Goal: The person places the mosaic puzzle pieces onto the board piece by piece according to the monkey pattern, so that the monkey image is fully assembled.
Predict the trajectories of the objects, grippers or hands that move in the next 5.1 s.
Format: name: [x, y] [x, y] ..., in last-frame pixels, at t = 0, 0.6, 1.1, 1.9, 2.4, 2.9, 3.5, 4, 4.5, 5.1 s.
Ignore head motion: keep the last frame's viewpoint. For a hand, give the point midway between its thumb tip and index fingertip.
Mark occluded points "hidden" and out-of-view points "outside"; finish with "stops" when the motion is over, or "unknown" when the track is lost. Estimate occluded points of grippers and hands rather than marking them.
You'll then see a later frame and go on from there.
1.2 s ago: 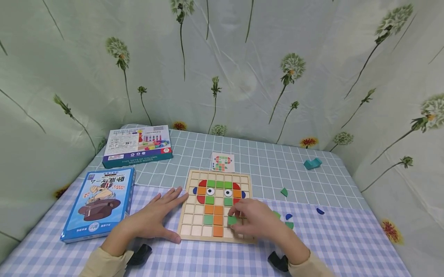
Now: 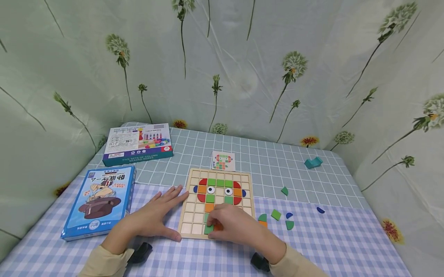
green quarter-circle tile: [263, 218] [263, 218] [263, 218] [263, 218] [263, 218] [263, 218] [262, 218] [262, 217] [260, 214] [227, 206]
right hand: [206, 236] [205, 236] [206, 237] [251, 212] [261, 222] [260, 224] [259, 224] [261, 221] [260, 218] [226, 209]

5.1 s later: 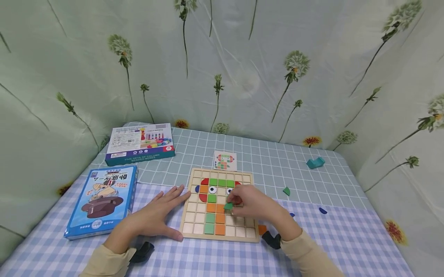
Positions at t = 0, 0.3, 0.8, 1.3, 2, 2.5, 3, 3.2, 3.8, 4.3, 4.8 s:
green quarter-circle tile: [229, 206] [214, 205] [201, 208] stops
bright green square tile: [277, 214] [277, 214] [277, 214] [277, 214] [277, 214] [277, 214] [277, 214] [280, 214] [279, 215] [268, 209] [240, 203]
right hand: [228, 209] [213, 208] [200, 210] [200, 211] [201, 210] [235, 208] [270, 216] [275, 218] [276, 220] [266, 213] [239, 207]

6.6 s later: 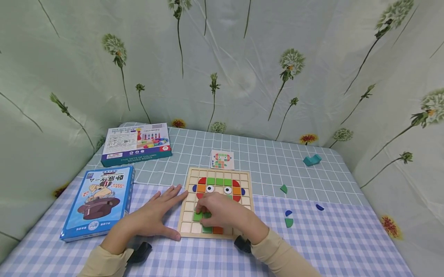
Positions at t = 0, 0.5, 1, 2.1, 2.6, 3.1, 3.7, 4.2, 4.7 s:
orange square tile: [260, 228] [260, 228] [260, 228] [260, 227] [260, 228] [261, 225] [235, 219] [212, 220] [196, 224]
right hand: [196, 221] [196, 220] [224, 211] [258, 232] [257, 233] [259, 231] [233, 223] [209, 225] [192, 228]

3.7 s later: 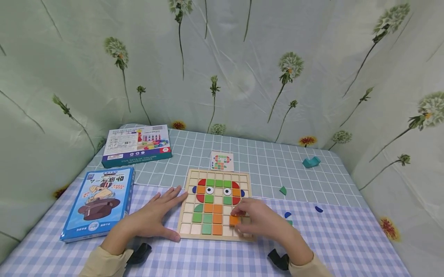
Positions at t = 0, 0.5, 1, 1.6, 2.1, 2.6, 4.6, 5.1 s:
orange square tile: [234, 220] [211, 221] [195, 225] [194, 226] stops
right hand: [232, 224] [209, 226] [191, 228] [191, 230] [192, 233] [193, 233] [284, 228] [281, 227]

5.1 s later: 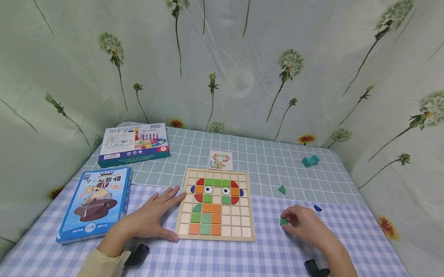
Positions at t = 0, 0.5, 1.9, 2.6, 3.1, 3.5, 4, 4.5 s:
green quarter-circle tile: [284, 222] [271, 219] [225, 218] stops
right hand: [280, 226] [268, 224] [220, 223] [220, 224] [221, 222] [259, 197] [282, 198] [283, 199]

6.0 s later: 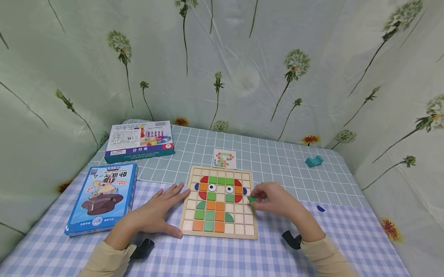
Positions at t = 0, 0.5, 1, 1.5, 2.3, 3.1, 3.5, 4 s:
green quarter-circle tile: [252, 199] [217, 211] [192, 221] [188, 223] stops
right hand: [250, 204] [215, 216] [189, 223] [185, 228] [186, 228] [253, 208] [280, 208] [284, 209]

